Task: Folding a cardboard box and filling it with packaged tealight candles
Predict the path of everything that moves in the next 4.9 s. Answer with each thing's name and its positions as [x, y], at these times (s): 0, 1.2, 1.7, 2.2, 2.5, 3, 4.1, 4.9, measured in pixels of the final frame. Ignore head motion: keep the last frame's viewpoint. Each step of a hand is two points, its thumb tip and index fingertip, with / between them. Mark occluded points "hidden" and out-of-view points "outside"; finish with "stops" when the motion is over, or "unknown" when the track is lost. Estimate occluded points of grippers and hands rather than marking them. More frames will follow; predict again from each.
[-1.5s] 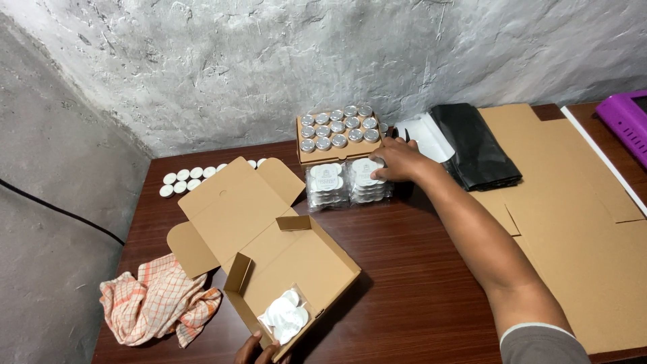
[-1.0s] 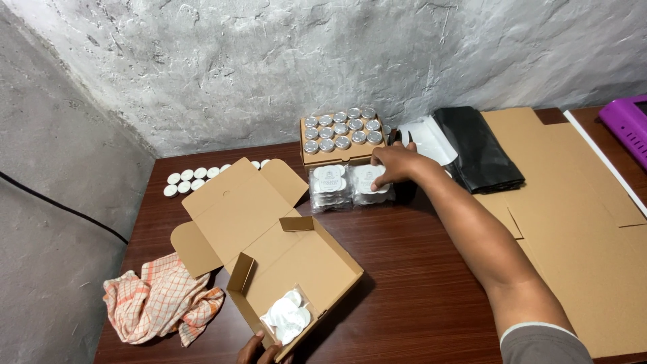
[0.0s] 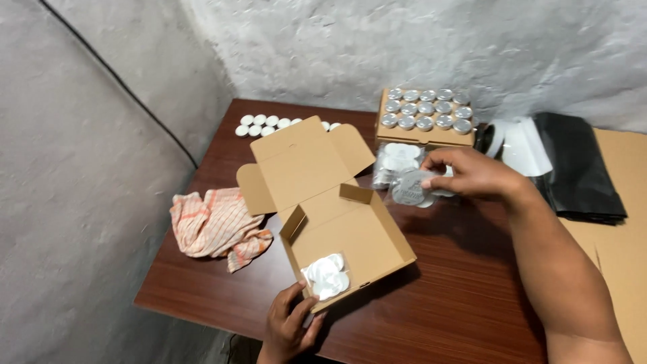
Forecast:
clear packet of white tealights: [413, 188] [370, 259] stops
clear packet of white tealights: hidden [447, 168] [447, 168] [447, 168] [447, 168] [444, 168] [447, 187] [324, 221]
right hand: [424, 186]/[424, 180] [377, 247]/[377, 245] [387, 257]/[366, 246] [385, 210]/[373, 202] [437, 174]/[427, 166] [451, 177]/[448, 165] [456, 186]/[457, 180] [332, 215]/[327, 210]

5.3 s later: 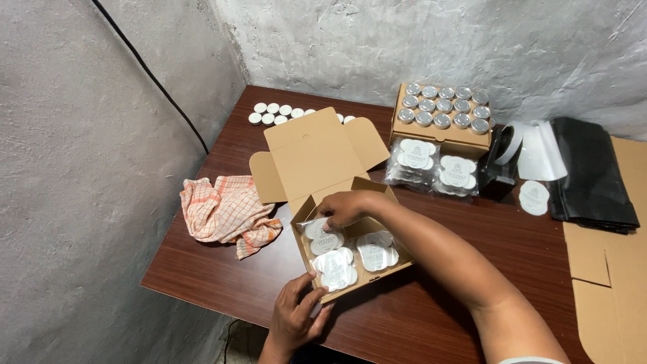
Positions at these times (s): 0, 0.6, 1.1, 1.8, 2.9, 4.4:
clear packet of white tealights: [457, 172] [457, 172] [457, 172] [457, 172] [458, 185] [404, 184]
right hand: [326, 229]/[325, 228] [322, 232]/[319, 222] [355, 225]/[342, 209] [459, 179]/[461, 174] [460, 186]/[457, 174] [409, 182]/[401, 173]

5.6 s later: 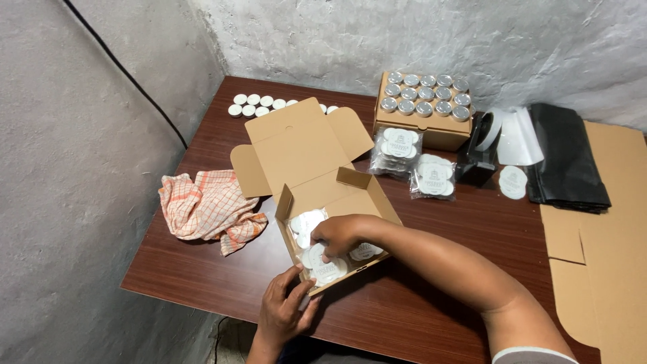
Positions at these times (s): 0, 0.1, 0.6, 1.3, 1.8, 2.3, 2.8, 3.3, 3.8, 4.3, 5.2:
clear packet of white tealights: [434, 177] [434, 177] [434, 177] [430, 175] [431, 181] [437, 198] [385, 178] [349, 203] [351, 211] [348, 209] [359, 209]
left hand: [317, 295]/[312, 281] [317, 295]/[311, 281] [315, 295]/[310, 281] [315, 295]/[309, 280] [315, 294]/[309, 280] [315, 295]/[310, 280] [318, 295]/[311, 281] [318, 296]/[311, 281] [318, 295]/[312, 281] [318, 301]/[306, 277] [278, 199]/[293, 197]
right hand: [325, 261]/[312, 245] [325, 261]/[314, 245] [326, 260]/[320, 237] [438, 181]/[432, 154] [432, 194]/[436, 169] [440, 197]/[445, 194] [393, 183]/[391, 173] [357, 197]/[351, 194] [363, 208]/[345, 201] [360, 207]/[344, 204] [430, 188]/[435, 156]

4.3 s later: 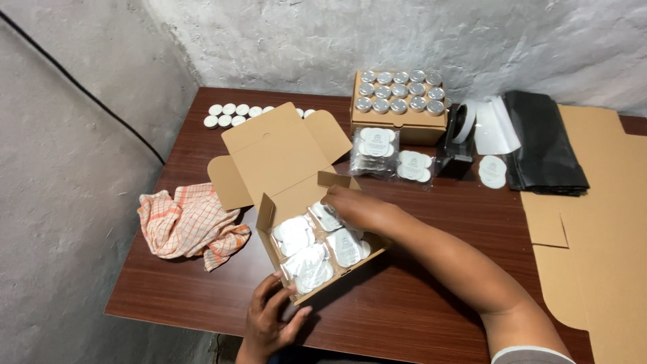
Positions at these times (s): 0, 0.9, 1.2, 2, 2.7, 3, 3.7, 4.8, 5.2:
clear packet of white tealights: [414, 167] [410, 167] [407, 180] [415, 189] [295, 236] stops
clear packet of white tealights: [376, 143] [376, 143] [376, 143] [376, 143] [376, 143] [376, 143] [376, 143] [377, 143] [390, 146]
left hand: [305, 309]/[291, 286] [257, 210]/[274, 206] [255, 209]/[278, 217] [257, 222]/[280, 224] stops
right hand: [341, 211]/[326, 208] [412, 185]/[415, 152] [410, 194]/[417, 183] [427, 189]/[421, 180] [303, 229]/[297, 223] [297, 230]/[293, 217] [301, 239]/[300, 209] [383, 143]/[398, 140] [396, 144]/[405, 142]

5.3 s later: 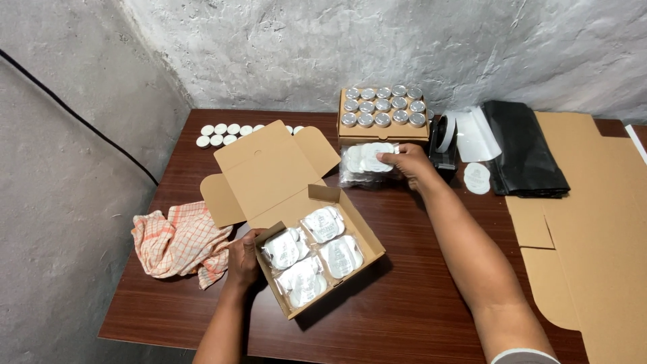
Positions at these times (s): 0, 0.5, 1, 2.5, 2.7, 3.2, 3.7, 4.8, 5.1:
clear packet of white tealights: [377, 157] [381, 167] [338, 212] [340, 256] stops
clear packet of white tealights: [354, 160] [354, 160] [354, 160] [354, 160] [354, 160] [362, 159] [371, 168] [324, 223] [324, 226]
right hand: [381, 156]/[389, 153] [390, 163]/[392, 158] [352, 210]/[349, 197] [344, 253]/[340, 229] [346, 219]/[346, 212] [368, 159]/[388, 148] [380, 169]/[391, 153] [334, 226]/[331, 211] [334, 218]/[331, 203]

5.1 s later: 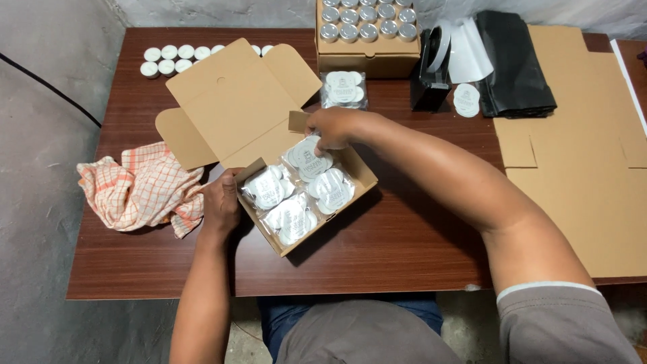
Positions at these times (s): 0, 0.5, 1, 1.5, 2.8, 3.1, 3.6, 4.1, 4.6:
clear packet of white tealights: [344, 88] [344, 88] [344, 88] [344, 88] [341, 89] [345, 89] [358, 88] [360, 103] [352, 93]
right hand: [317, 150]/[312, 135] [318, 151]/[313, 135] [317, 154]/[312, 138] [310, 155]/[319, 143] [348, 88]/[365, 82] [353, 88]/[366, 80] [363, 89]/[373, 76] [365, 94]/[369, 92] [365, 88]/[368, 74]

